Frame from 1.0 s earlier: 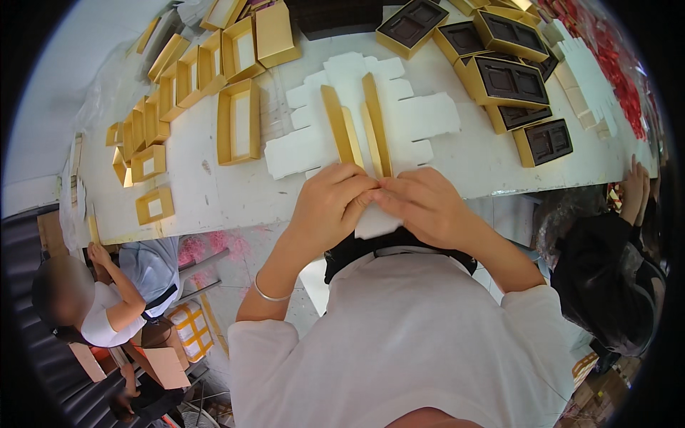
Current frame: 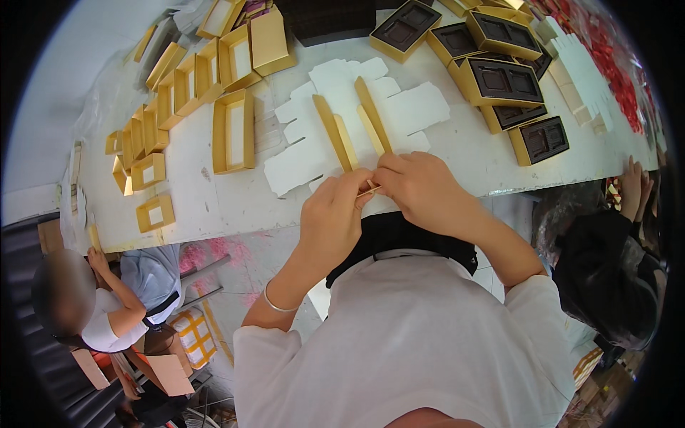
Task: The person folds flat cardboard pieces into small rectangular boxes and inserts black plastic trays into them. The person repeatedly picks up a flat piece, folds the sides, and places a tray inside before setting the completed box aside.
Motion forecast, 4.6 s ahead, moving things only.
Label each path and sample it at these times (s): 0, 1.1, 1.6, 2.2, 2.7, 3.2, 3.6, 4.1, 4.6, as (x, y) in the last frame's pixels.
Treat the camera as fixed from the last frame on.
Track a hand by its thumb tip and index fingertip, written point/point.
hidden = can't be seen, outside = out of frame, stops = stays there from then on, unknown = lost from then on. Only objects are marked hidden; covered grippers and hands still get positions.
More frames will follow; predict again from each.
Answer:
gold cardboard box: (358, 141) (367, 167) (362, 158) (354, 164) (358, 161) (362, 159) (364, 159) (372, 148) (372, 153)
left hand: (367, 193)/(365, 176) (370, 210)/(363, 188) (383, 203)/(383, 188) (382, 210)/(371, 177) (366, 195)/(359, 165) (368, 210)/(377, 201) (373, 217)/(373, 204) (354, 192)/(338, 146) (353, 190)/(333, 136)
right hand: (388, 192)/(384, 186) (422, 197)/(408, 177) (402, 196)/(403, 191) (392, 208)/(382, 186) (391, 206)/(385, 194) (387, 136)/(381, 124) (367, 124)/(355, 118) outside outside

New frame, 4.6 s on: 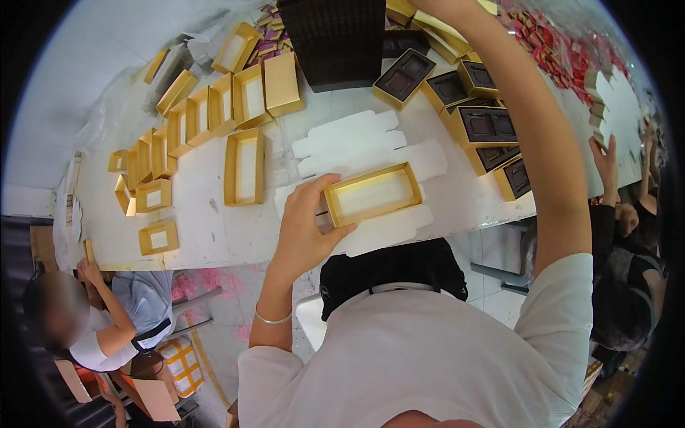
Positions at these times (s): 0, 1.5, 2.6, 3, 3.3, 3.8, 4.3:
gold cardboard box: (374, 194) (378, 212) (524, 153) stops
black plastic tray: hidden (378, 209) (528, 148) stops
white and gold cardboard box blank: (362, 187) (362, 187) (363, 191) (362, 191) (355, 190) (355, 190) (362, 214)
left hand: (353, 227)/(337, 177) (351, 234)/(355, 184) (359, 256)/(355, 232) (352, 208)/(347, 192) (352, 224)/(349, 208) (355, 212)/(334, 185) (329, 202)/(328, 162)
right hand: outside (428, 220)/(412, 199) (497, 193)/(498, 164) (392, 199)/(387, 191) (391, 206)/(386, 193) (392, 189)/(380, 178) (419, 254)/(407, 234)

